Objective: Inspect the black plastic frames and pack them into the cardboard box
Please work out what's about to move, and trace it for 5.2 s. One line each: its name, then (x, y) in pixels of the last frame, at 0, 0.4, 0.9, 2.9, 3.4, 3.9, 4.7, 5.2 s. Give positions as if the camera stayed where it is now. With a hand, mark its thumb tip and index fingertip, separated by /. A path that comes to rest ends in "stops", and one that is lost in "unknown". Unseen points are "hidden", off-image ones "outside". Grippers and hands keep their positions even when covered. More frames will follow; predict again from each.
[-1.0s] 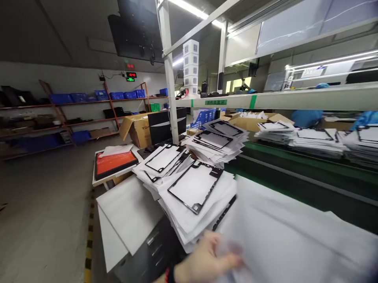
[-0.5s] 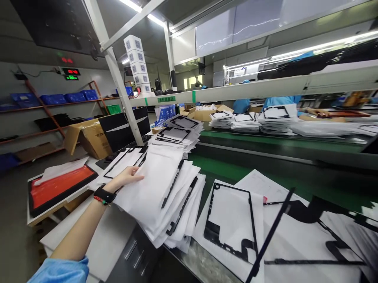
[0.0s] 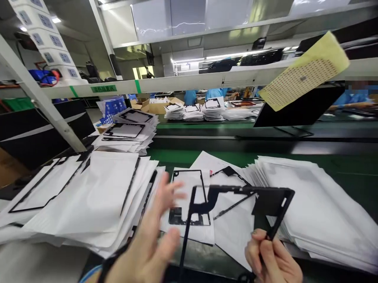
black plastic frame: hidden (251, 244) (252, 255) (197, 242) (197, 238) (225, 161) (246, 197) (244, 202)
left hand: (168, 216)/(163, 174) (205, 264)/(220, 220) (217, 266)/(232, 224) (113, 210)/(144, 205) (131, 197)/(148, 201) (195, 168)/(192, 162) (184, 198)/(192, 186) (183, 205)/(181, 191)

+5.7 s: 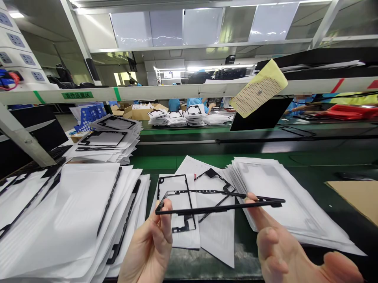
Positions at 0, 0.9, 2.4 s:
black plastic frame: (217, 202) (219, 202) (191, 192)
left hand: (163, 210)/(161, 197) (167, 212)/(171, 199) (163, 194)/(167, 186)

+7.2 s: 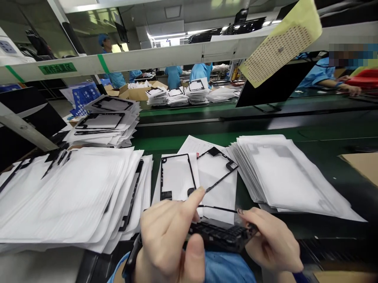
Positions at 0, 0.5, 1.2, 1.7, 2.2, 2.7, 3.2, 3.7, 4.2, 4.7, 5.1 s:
black plastic frame: (219, 229) (233, 198) (268, 231) (273, 233) (219, 218) (212, 243) (197, 211) (190, 230) (182, 228) (210, 193) (220, 191)
left hand: (193, 226)/(203, 189) (185, 221)/(191, 197) (185, 246)/(204, 241) (186, 263)/(211, 246) (182, 210)/(190, 181) (204, 254)/(201, 223) (133, 202)/(151, 204) (110, 204)/(140, 203) (119, 194)/(139, 196) (178, 189)/(176, 195) (170, 200)/(172, 190)

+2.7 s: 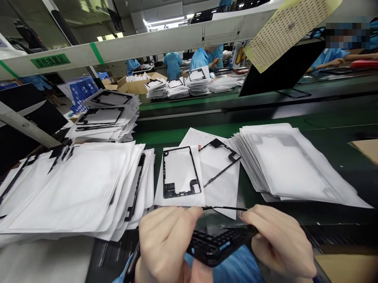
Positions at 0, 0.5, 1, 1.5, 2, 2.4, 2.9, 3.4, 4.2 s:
black plastic frame: (216, 232) (200, 201) (193, 220) (185, 217) (213, 183) (224, 182) (234, 187) (182, 197) (183, 168)
left hand: (207, 243)/(204, 212) (135, 193)/(154, 196) (113, 196)/(144, 194) (121, 186)/(142, 188) (180, 180)/(179, 187) (173, 191)/(174, 181) (177, 199)/(181, 188) (177, 218)/(183, 204) (159, 181)/(168, 192)
right hand: (257, 218)/(239, 221) (258, 205)/(258, 204) (289, 260)/(273, 243) (274, 261)/(241, 250) (266, 177)/(252, 182) (330, 221)/(265, 178) (301, 208)/(272, 180) (261, 171)/(220, 169) (210, 189)/(203, 191)

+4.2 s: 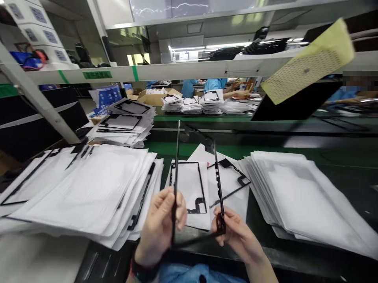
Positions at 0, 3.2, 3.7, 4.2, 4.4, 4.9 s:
black plastic frame: hidden (265, 238) outside (268, 185) (237, 163) (222, 165)
right hand: (222, 211)/(213, 212) (330, 255)/(297, 244) outside/(302, 277) (255, 189)/(250, 186) (232, 168)/(229, 164) (219, 169)/(218, 168)

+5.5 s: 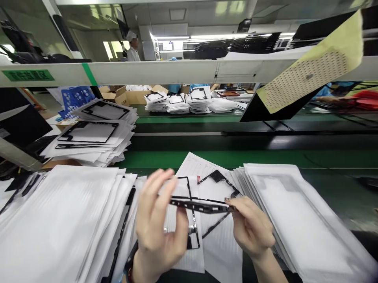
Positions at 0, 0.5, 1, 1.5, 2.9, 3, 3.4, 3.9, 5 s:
black plastic frame: (198, 205) (194, 225) (181, 212) (182, 205) (197, 167) (199, 167) (207, 179) (209, 185) (194, 192)
left hand: (177, 203)/(180, 176) (176, 230)/(181, 205) (168, 213)/(157, 204) (104, 194)/(132, 190) unknown
right hand: (232, 207)/(227, 202) (229, 212)/(219, 207) (219, 207)/(212, 205) (255, 229)/(252, 216) (267, 183)/(244, 186) (269, 186)/(248, 187) (322, 225)/(261, 178) (325, 255)/(245, 183) (246, 194)/(251, 198)

